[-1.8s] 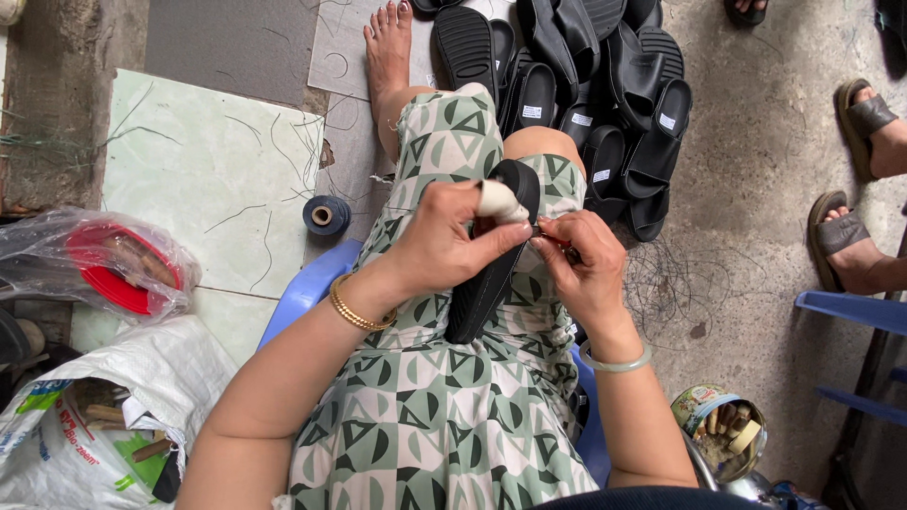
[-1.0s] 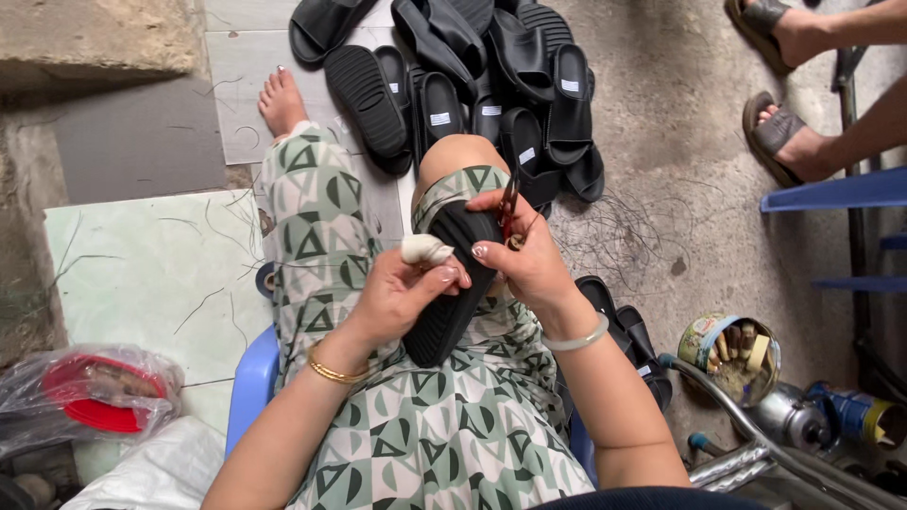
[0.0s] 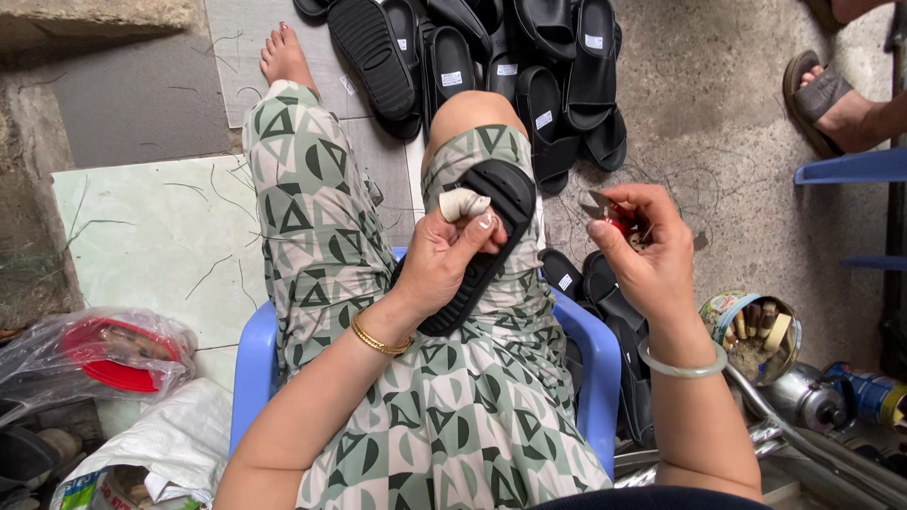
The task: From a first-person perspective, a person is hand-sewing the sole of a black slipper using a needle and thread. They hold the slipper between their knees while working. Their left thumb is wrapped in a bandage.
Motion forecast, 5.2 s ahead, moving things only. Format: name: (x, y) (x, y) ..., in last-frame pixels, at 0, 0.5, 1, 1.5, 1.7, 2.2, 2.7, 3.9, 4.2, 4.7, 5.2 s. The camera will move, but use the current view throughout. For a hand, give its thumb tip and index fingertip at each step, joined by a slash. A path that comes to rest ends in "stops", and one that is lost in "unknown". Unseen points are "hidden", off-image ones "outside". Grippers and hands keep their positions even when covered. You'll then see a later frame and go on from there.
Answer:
black slide slipper: (478, 248) (478, 247) (474, 247) (474, 247) (406, 233) (394, 208) (340, 238) hidden hidden hidden hidden
black slide slipper: (449, 68) (449, 68) (449, 68) (449, 68) (449, 68) (449, 68) (449, 68) (449, 68) (449, 68) (448, 92) (473, 91)
red-handled thread snips: (612, 217) (592, 234) (533, 233) (544, 226) hidden hidden hidden (516, 227) stops
wooden-handled sewing awl: (639, 238) (628, 251) (611, 250) (599, 248) (595, 248) (570, 254) hidden hidden (646, 269) hidden hidden
left hand: (491, 221)/(494, 229) (487, 220)/(490, 231) (494, 242)/(495, 245) (478, 229)/(480, 218) (286, 190)/(294, 203) (416, 284)/(358, 221) (308, 257)/(357, 247) (368, 229)/(362, 194) (325, 217)/(308, 192) (310, 208)/(291, 186) (300, 205)/(285, 185)
right hand: (593, 226)/(611, 199) (573, 247)/(590, 222) (547, 241)/(553, 235) (541, 237)/(554, 230) (567, 210)/(568, 193) (564, 206)/(561, 197) unknown

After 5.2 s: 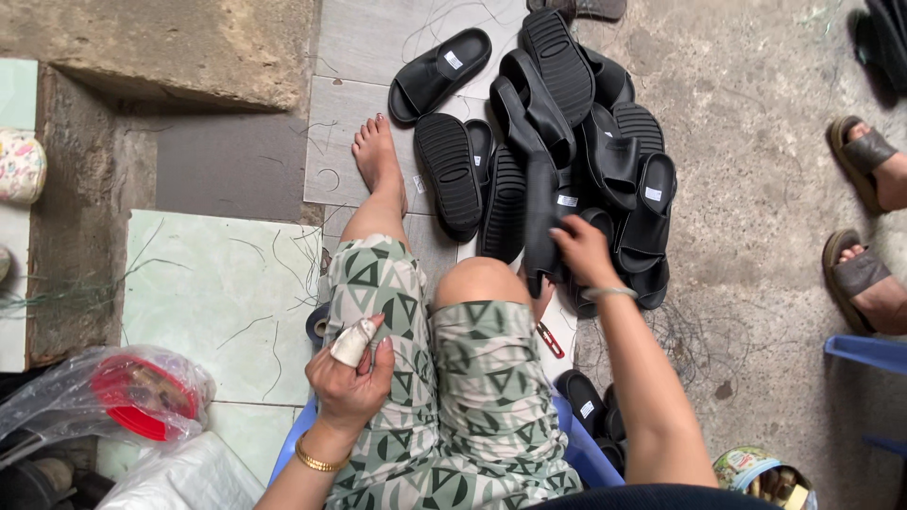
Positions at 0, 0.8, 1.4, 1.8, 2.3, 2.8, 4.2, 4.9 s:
black slide slipper: (540, 220) (577, 191) stops
black slide slipper: (439, 74) (439, 74) (434, 77) (423, 50) (481, 334) (478, 374) (479, 343) (447, 372)
wooden-handled sewing awl: hidden hidden hidden (490, 152) hidden hidden (523, 457) (497, 469)
left hand: (383, 343)/(375, 324) (386, 346)/(375, 343) (373, 128)/(376, 124) (380, 125)/(378, 113) (467, 401)/(428, 375) (484, 435)/(441, 401) (490, 466)/(471, 394) outside/(430, 407)
right hand: (554, 237)/(556, 232) (443, 204)/(458, 188) (442, 107)/(449, 95) (461, 95)/(470, 105) (515, 381)/(504, 389) (541, 448)/(539, 423) (532, 477)/(491, 442) (496, 492)/(485, 452)

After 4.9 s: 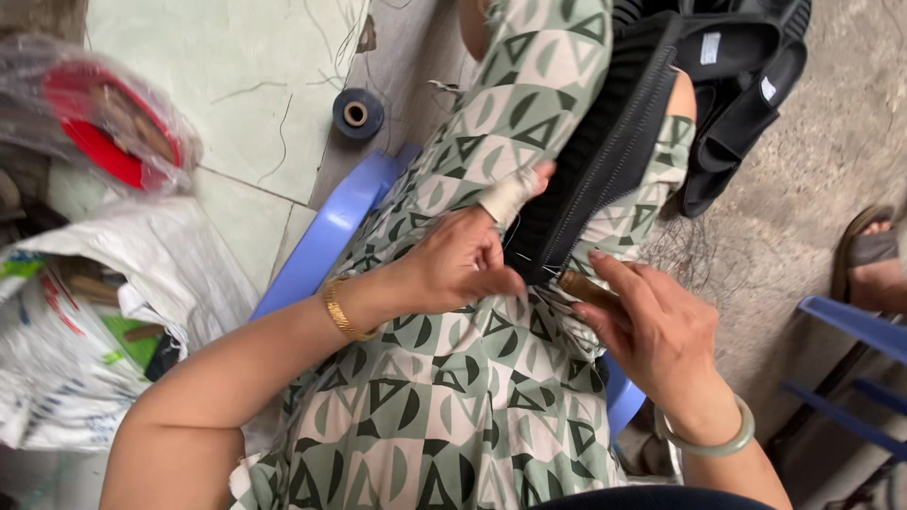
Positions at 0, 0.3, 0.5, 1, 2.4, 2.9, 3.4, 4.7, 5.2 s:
black slide slipper: (598, 153) (615, 170) (627, 144) (573, 154) (603, 146) (603, 146) (603, 146) (603, 146) (617, 147)
length of sewing thread: hidden (569, 284) (575, 284) hidden (374, 217) hidden hidden hidden hidden
left hand: (518, 305)/(552, 194) (531, 317)/(544, 223) (541, 331)/(545, 314) (466, 224)/(472, 216) unknown
right hand: (573, 313)/(583, 269) (558, 309)/(570, 319) (587, 278)/(597, 299) (548, 270)/(543, 223) (602, 294)/(597, 282) unknown

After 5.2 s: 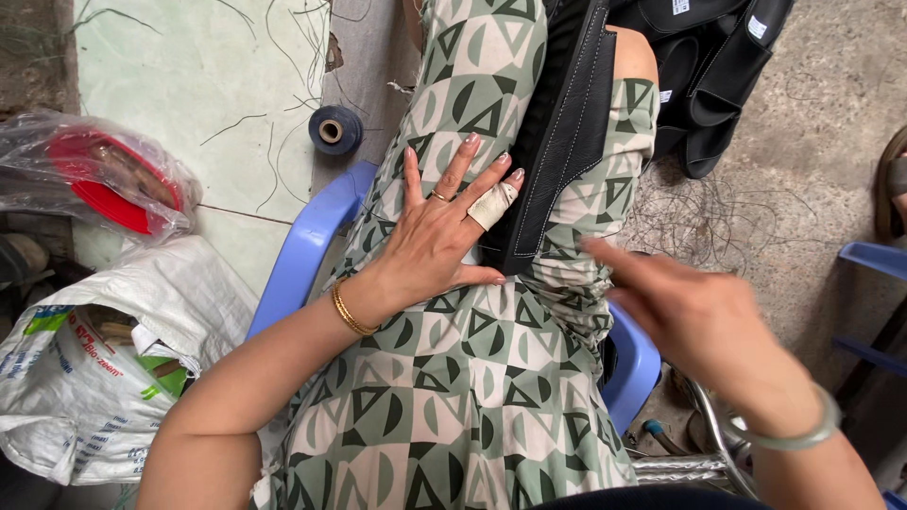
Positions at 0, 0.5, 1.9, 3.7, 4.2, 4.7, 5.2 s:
wooden-handled sewing awl: hidden (574, 275) hidden hidden hidden (719, 264) (569, 262)
length of sewing thread: hidden hidden (497, 255) (433, 220) (466, 213) hidden hidden
left hand: (501, 294)/(520, 184) (507, 291)/(523, 185) (490, 340)/(489, 331) (368, 200)/(343, 213) (380, 34)/(372, 68) (303, 52)/(281, 47) (513, 308)/(507, 164)
right hand: (626, 293)/(606, 247) (576, 296)/(543, 251) (538, 275)/(523, 238) (815, 223)/(809, 231) (630, 281)/(630, 306) (684, 276)/(694, 246) (565, 284)/(533, 240)

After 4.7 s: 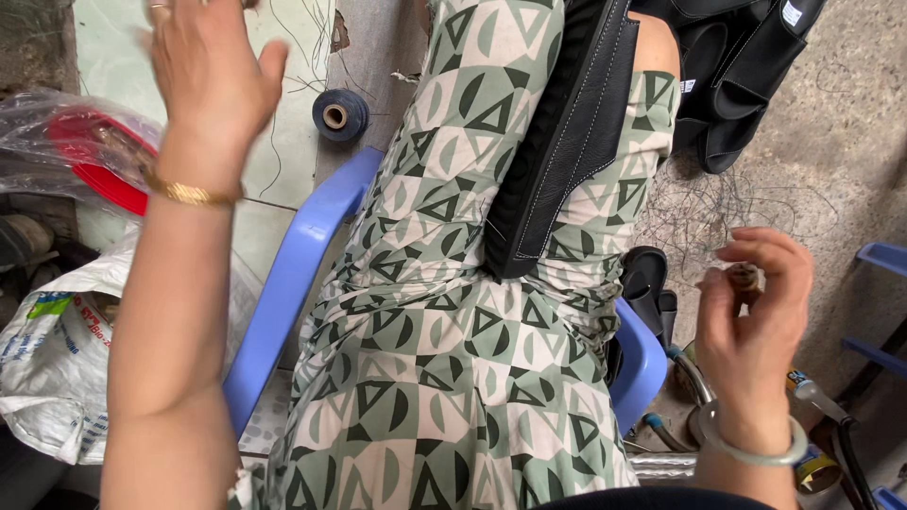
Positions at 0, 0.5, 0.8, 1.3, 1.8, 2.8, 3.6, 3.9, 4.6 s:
wooden-handled sewing awl: (743, 278) (582, 267) (580, 269) hidden hidden (575, 280) hidden hidden (663, 298)
length of sewing thread: hidden hidden hidden hidden (505, 238) (502, 246) (488, 230) (364, 163) (489, 210)
left hand: (308, 35)/(284, 29) (521, 309)/(521, 162) (526, 291)/(506, 182) (494, 265)/(500, 182) (490, 298)/(473, 300) (472, 264)/(481, 186) (403, 202)/(391, 202) (289, 126)/(272, 140) outside
right hand: (703, 287)/(717, 257) (577, 290)/(545, 243) (582, 289)/(546, 236) (534, 275)/(530, 208) (548, 275)/(539, 223) (580, 280)/(550, 229) (554, 279)/(560, 276) (842, 221)/(854, 204) (692, 264)/(684, 286)

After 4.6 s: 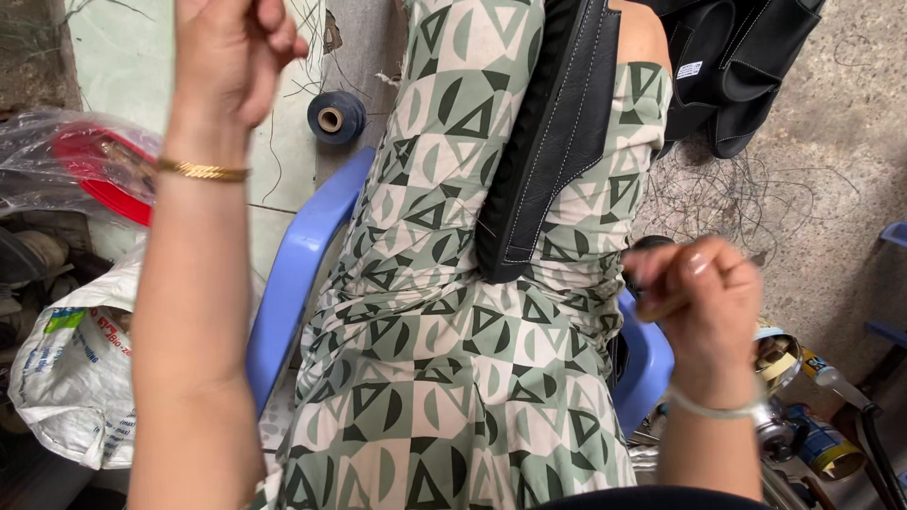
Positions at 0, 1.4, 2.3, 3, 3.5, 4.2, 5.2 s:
wooden-handled sewing awl: (658, 305) hidden hidden (604, 273) (655, 256) (746, 226) (571, 248)
length of sewing thread: (475, 220) hidden (496, 234) (493, 233) (467, 213) (430, 185) hidden
left hand: outside/(253, 8) (505, 277)/(490, 184) (482, 264)/(465, 227) (387, 213)/(387, 193) (229, 87)/(256, 139) (209, 56)/(185, 52) (520, 288)/(493, 196)
right hand: (686, 270)/(679, 292) (535, 277)/(530, 244) (616, 299)/(573, 228) (577, 274)/(571, 271) (789, 214)/(788, 168) (737, 227)/(747, 216) (557, 273)/(538, 231)

